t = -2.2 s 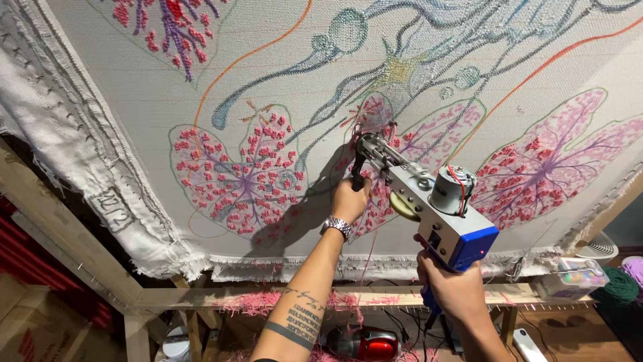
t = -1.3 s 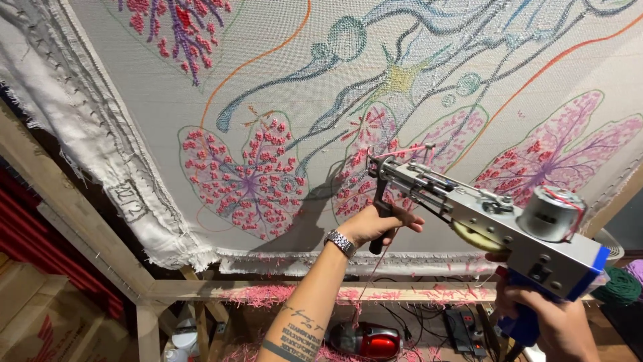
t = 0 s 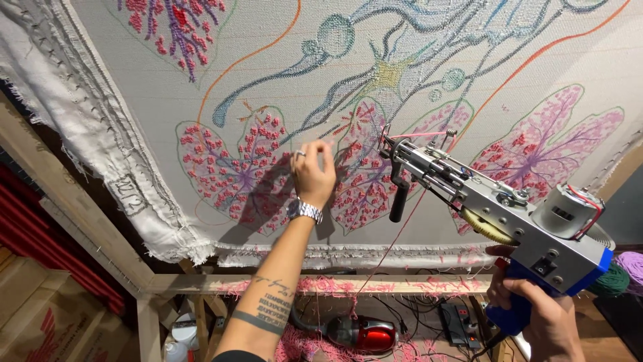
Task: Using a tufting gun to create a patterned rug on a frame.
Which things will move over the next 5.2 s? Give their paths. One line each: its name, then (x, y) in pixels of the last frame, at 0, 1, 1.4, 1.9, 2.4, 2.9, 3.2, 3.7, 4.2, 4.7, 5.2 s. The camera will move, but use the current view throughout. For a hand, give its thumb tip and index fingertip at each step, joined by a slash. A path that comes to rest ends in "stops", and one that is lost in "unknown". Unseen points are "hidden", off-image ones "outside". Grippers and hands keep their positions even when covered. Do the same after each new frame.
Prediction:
silver and blue tufting gun: (504, 219) (481, 223) (484, 223) (485, 220) (474, 212) (456, 203) (446, 200) (417, 198) (423, 191) (445, 195) (490, 211)
pink yarn strand: (392, 246) (379, 255) (379, 258) (379, 256) (378, 253) (374, 246) (371, 241) (360, 237) (370, 230) (373, 235) (379, 250)
left hand: (326, 147)/(327, 149) (403, 221)/(402, 220) (405, 227)/(399, 226) (397, 222)/(409, 214) (406, 208)/(410, 208) (399, 198)/(403, 202) (397, 193)/(397, 197) (376, 182)/(376, 184) (382, 178)/(379, 180) (389, 185)/(389, 183) (405, 201)/(415, 204)
right hand: (509, 282)/(498, 261) (501, 287)/(480, 259) (506, 288)/(482, 259) (503, 284)/(481, 267) (485, 274)/(477, 262) (465, 263)/(458, 247) (451, 258)/(442, 236) (410, 247)/(412, 249) (420, 237)/(422, 234) (445, 243)/(441, 228) (503, 275)/(492, 261)

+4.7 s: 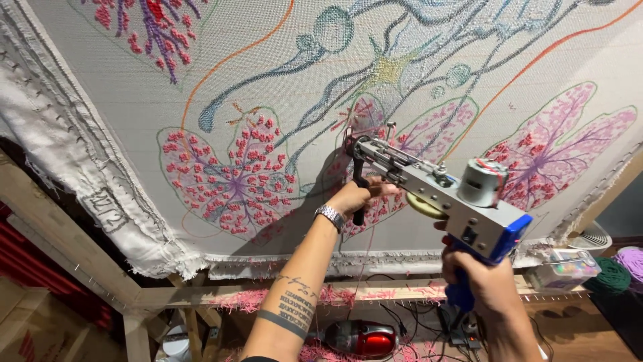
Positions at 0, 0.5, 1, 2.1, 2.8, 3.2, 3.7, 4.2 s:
silver and blue tufting gun: (448, 199) (499, 218) (481, 217) (416, 196) (412, 190) (421, 187) (493, 213) (509, 219)
pink yarn strand: (371, 241) (379, 260) (381, 259) (362, 239) (361, 231) (364, 229) (377, 255) (386, 253)
left hand: (387, 188)/(387, 185) (405, 206)/(416, 210) (402, 215)/(408, 217) (377, 186)/(380, 186) (376, 175)/(375, 173) (381, 172)/(380, 172) (406, 200)/(417, 200) (410, 197)/(415, 191)
right hand: (450, 254)/(446, 236) (515, 288)/(502, 271) (500, 287)/(488, 267) (428, 250)/(433, 223) (419, 238)/(417, 220) (425, 237)/(423, 222) (512, 281)/(502, 264) (519, 292)/(500, 259)

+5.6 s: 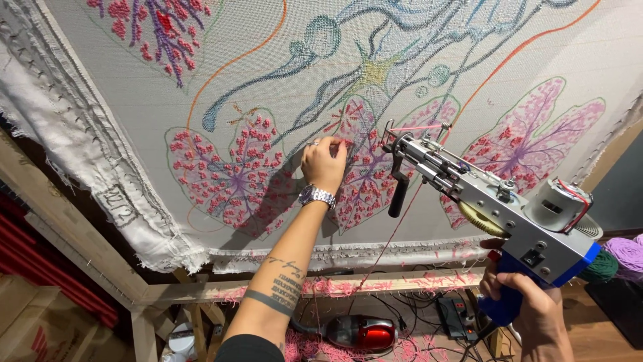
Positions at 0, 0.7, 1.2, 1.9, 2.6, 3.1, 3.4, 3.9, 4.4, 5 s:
silver and blue tufting gun: (497, 209) (490, 208) (489, 209) (491, 216) (487, 221) (475, 232) (470, 228) (452, 200) (428, 187) (401, 178)
pink yarn strand: (394, 233) (392, 238) (394, 239) (395, 240) (395, 243) (379, 261) (372, 263) (378, 248) (373, 238) (348, 223)
left hand: (343, 143)/(338, 144) (344, 142)/(340, 143) (331, 146)/(328, 145) (351, 163)/(337, 143) (378, 220)/(367, 211) (376, 233)/(393, 215) (385, 224)/(393, 221) (376, 201)/(378, 194) (365, 191)/(370, 182) (366, 172)/(364, 170)
right hand: (502, 277)/(485, 253) (493, 277)/(478, 250) (491, 276)/(475, 251) (499, 285)/(484, 260) (500, 288)/(485, 263) (495, 289)/(472, 274) (490, 285)/(471, 271) (463, 261)/(451, 243) (434, 241)/(427, 224) (400, 226)/(402, 221)

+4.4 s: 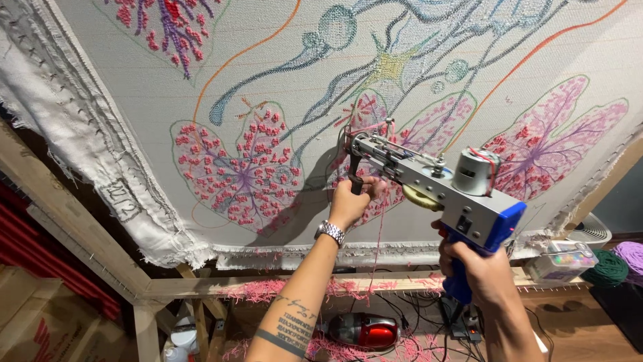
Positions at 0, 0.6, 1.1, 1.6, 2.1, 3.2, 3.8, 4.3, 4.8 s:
silver and blue tufting gun: (440, 189) (411, 179) (432, 175) (479, 200) (462, 198) (419, 178) (425, 173) (451, 183) (530, 221)
pink yarn strand: (380, 239) (354, 223) (365, 229) (372, 243) (382, 244) (361, 226) (360, 216) (362, 232) (398, 249)
left hand: (373, 191)/(378, 182) (374, 171)/(372, 169) (364, 179)/(379, 163) (397, 187)/(404, 188) (392, 195)/(392, 196) (366, 175)/(374, 168) (374, 167)/(379, 163) (389, 176)/(390, 171) (426, 201)/(438, 199)
right hand: (448, 246)/(440, 228) (411, 229)/(413, 224) (436, 228)/(433, 217) (492, 263)/(479, 244) (476, 259)/(461, 236) (420, 226)/(416, 216) (427, 219)/(423, 210) (461, 241)/(450, 219) (548, 290)/(520, 258)

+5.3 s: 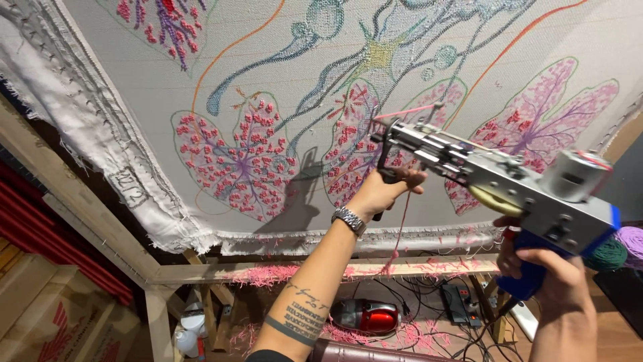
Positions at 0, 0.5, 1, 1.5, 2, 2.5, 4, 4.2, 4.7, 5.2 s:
silver and blue tufting gun: (510, 189) (456, 178) (451, 173) (431, 168) (407, 166) (413, 156) (479, 182) (466, 160) (381, 134) (353, 132)
pink yarn strand: (401, 229) (370, 227) (370, 223) (364, 218) (352, 210) (346, 204) (348, 229) (350, 210) (362, 194) (376, 203)
left hand: (420, 175)/(427, 174) (385, 180)/(392, 180) (384, 178)/(387, 180) (379, 171)/(384, 166) (372, 158)/(369, 156) (374, 152)/(372, 151) (375, 169)/(391, 164) (366, 157)/(377, 154) (296, 149)/(307, 146) (274, 154)/(280, 150)
right hand: (523, 256)/(504, 227) (472, 233)/(455, 214) (464, 227)/(449, 210) (436, 220)/(429, 204) (403, 211)/(402, 205) (412, 202)/(406, 193) (541, 251)/(494, 204) (414, 215)/(390, 195) (429, 235)/(434, 248) (517, 270)/(519, 275)

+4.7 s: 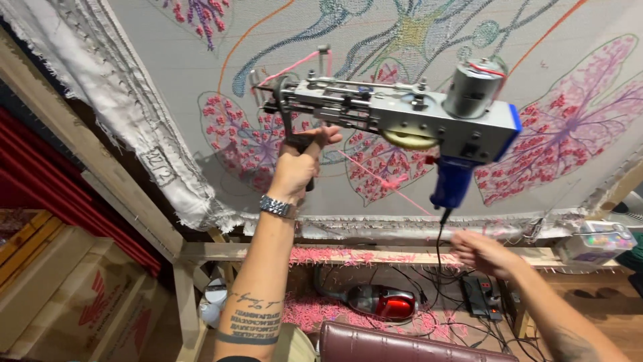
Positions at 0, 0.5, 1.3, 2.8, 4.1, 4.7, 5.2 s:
silver and blue tufting gun: (417, 121) (386, 117) (447, 152) (495, 177) (479, 173) (448, 162) (434, 157)
pink yarn strand: (390, 184) (402, 194) (358, 226) (396, 242) (409, 223) (398, 212) (394, 201)
left hand: (325, 133)/(336, 131) (302, 137)/(308, 134) (363, 164)/(370, 164) (400, 186)/(402, 189) (395, 170)/(388, 167) (394, 153)/(381, 158) (391, 147)/(376, 150)
right hand: (457, 231)/(462, 245) (550, 275)/(552, 280) (476, 193)/(454, 187) (515, 230)/(497, 218) (480, 224)/(475, 211) (445, 209)/(448, 205) (423, 205)/(422, 200)

